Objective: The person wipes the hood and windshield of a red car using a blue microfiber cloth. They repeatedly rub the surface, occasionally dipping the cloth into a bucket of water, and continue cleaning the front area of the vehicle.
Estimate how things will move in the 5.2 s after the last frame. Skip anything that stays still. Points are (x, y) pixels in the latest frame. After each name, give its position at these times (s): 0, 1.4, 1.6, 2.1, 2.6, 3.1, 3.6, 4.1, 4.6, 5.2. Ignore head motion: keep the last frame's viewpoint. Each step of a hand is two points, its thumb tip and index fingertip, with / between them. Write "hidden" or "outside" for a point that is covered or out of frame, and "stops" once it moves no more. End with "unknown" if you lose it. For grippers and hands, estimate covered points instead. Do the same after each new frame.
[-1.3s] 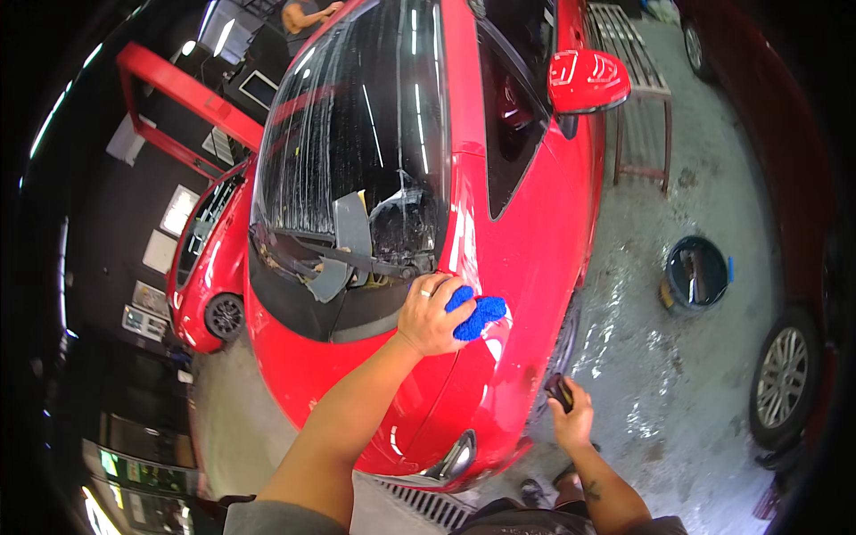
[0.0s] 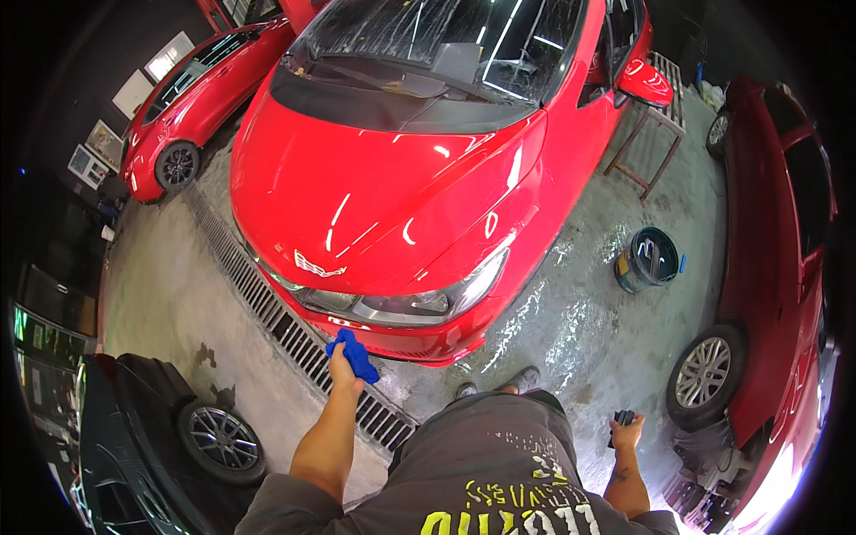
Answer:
blue microfiber cloth: (354, 356) (406, 307) (448, 275) (496, 199) (510, 214) (594, 227) (637, 262) (637, 265) (619, 215) (548, 188)
black sanding block: (622, 425) (627, 405) (609, 350) (616, 368) (611, 439) (673, 318) (651, 265) (657, 275) (698, 287) (674, 221)
left hand: (340, 340)/(350, 338) (391, 285)/(414, 288) (447, 269)/(447, 259) (498, 221)/(501, 191) (515, 231)/(522, 212) (600, 236)/(595, 220) (640, 273)/(643, 267) (639, 267)/(636, 264) (621, 206)/(618, 212) (564, 188)/(548, 173)
right hand: (610, 423)/(633, 414) (620, 402)/(634, 400) (595, 344)/(613, 338) (611, 364)/(625, 365) (606, 434)/(627, 433) (675, 315)/(676, 319) (648, 269)/(655, 265) (649, 267)/(657, 276) (695, 280)/(703, 285) (659, 378)/(663, 383)

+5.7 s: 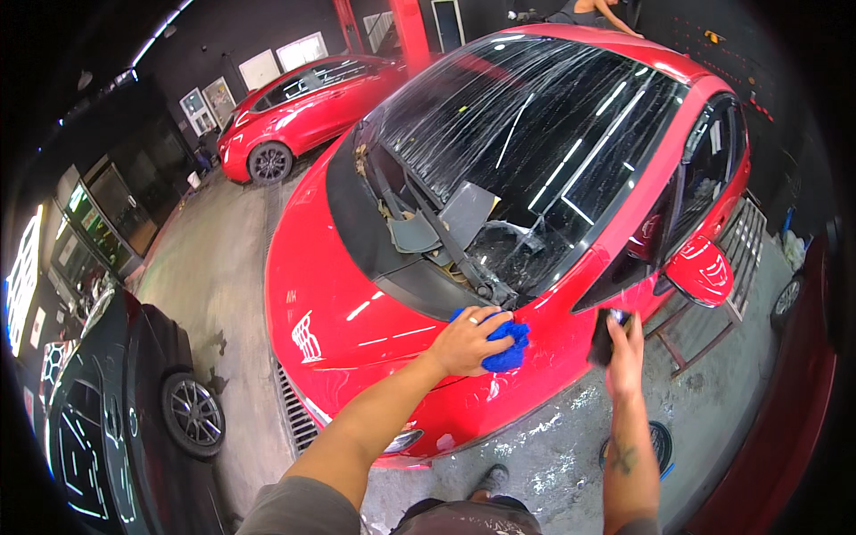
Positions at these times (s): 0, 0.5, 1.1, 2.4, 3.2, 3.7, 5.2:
blue microfiber cloth: (500, 342) (486, 342) (484, 338) (511, 298) (509, 293) stops
black sanding block: (609, 337) (597, 357) (582, 379) hidden (540, 318) (515, 351) (543, 326)
left hand: (498, 361)/(515, 338) (483, 363)/(498, 337) (485, 360)/(494, 337) (507, 309)/(516, 282) (506, 303)/(513, 275) stops
right hand: (612, 320)/(614, 308) (477, 283)/(480, 265) (601, 385)/(599, 373) (505, 336)/(540, 319) (498, 342)/(527, 321) (488, 363)/(511, 338) (514, 330)/(547, 311)

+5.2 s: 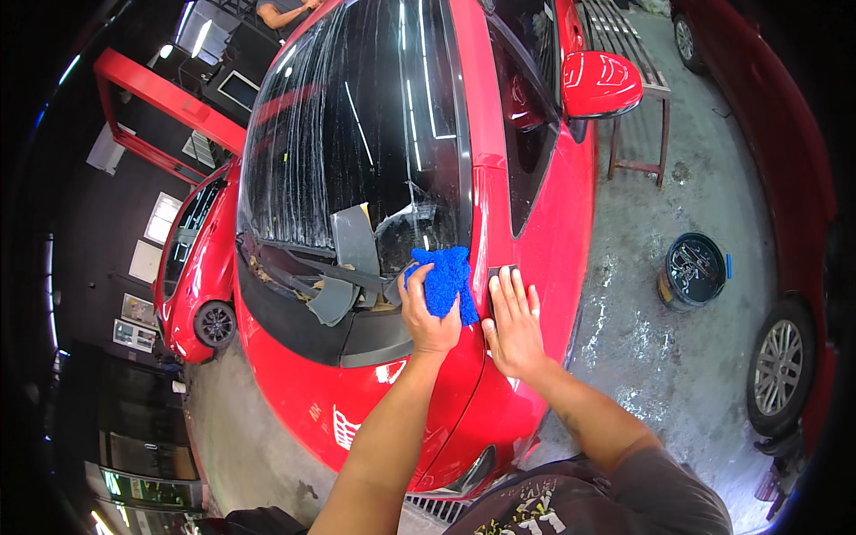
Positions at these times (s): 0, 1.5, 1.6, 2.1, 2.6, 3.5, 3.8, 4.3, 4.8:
black sanding block: (504, 277) (502, 242) (501, 244) (496, 252) (490, 260) (489, 281) (491, 284) (496, 299) hidden
right hand: (483, 305)/(495, 261) (490, 278)/(497, 234) (487, 246)/(496, 203) (482, 232)/(494, 190) (477, 279)/(486, 234) (484, 336)/(482, 297) (485, 336)/(480, 298) (485, 338)/(480, 301) (479, 305)/(488, 261)

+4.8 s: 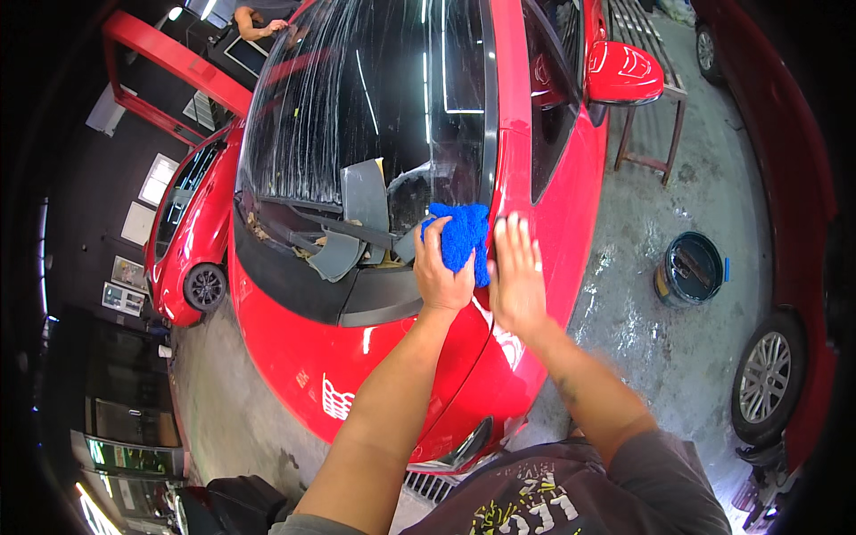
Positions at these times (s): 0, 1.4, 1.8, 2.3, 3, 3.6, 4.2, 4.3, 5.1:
blue microfiber cloth: (460, 238) (461, 239) (454, 239) (456, 240) (466, 234) (471, 230) (530, 148) (513, 198) (473, 273)
black sanding block: hidden (516, 148) (515, 163) (518, 153) hidden hidden (639, 355) (619, 335) (517, 171)
left hand: (468, 247)/(444, 219) (467, 249)/(446, 220) (463, 250)/(443, 221) (463, 252)/(443, 221) (475, 250)/(451, 217) (497, 242)/(471, 209) (528, 175)/(521, 145) (520, 214)/(509, 189) (487, 296)/(469, 266)
right hand: (486, 269)/(499, 226) (503, 199)/(517, 157) (506, 212)/(516, 164) (509, 186)/(515, 150) (522, 193)/(519, 145) (638, 281)/(638, 273) (644, 341)/(631, 338) (627, 322)/(615, 322) (513, 188)/(521, 159)

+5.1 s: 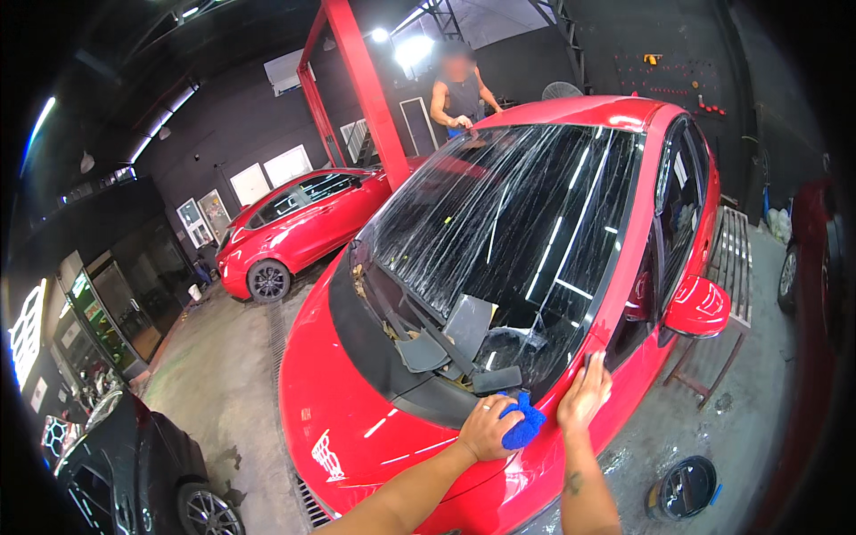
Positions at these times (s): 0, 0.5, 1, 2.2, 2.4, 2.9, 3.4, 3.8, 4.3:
black sanding block: (591, 364) (567, 393) (575, 367) (582, 363) (569, 383) (582, 359) (565, 390) (568, 381) (580, 364)
right hand: (581, 375)/(598, 356) (561, 399)/(584, 377) (566, 386)/(588, 361) (585, 379)/(583, 352) (570, 399)/(568, 374) (574, 387)/(575, 361) (564, 397)/(565, 373) (570, 398)/(569, 372) (580, 381)/(582, 354)

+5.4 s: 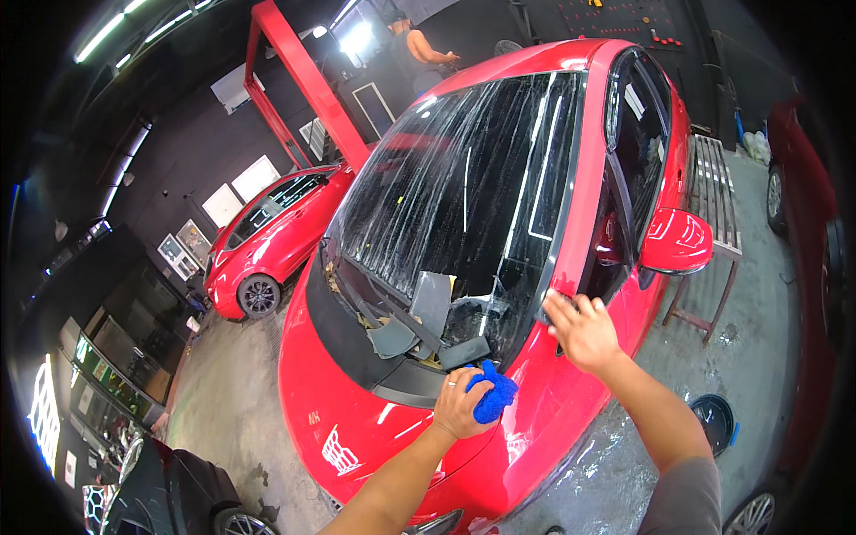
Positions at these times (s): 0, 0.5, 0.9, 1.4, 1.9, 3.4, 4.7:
blue microfiber cloth: (492, 393) (487, 392) (491, 391) (493, 387) (461, 410) (459, 411) (466, 411)
black sanding block: (552, 310) (516, 372) (516, 372) hidden hidden hidden hidden
left hand: (497, 410)/(493, 383) (494, 410)/(490, 382) (499, 409)/(489, 384) (506, 407)/(490, 378) (476, 437)/(463, 408) stops
right hand: (547, 341)/(545, 313) (524, 381)/(519, 354) (527, 386)/(519, 358) (531, 385)/(523, 361) (540, 377)/(538, 351) (537, 377)/(526, 352) (536, 392)/(533, 367)

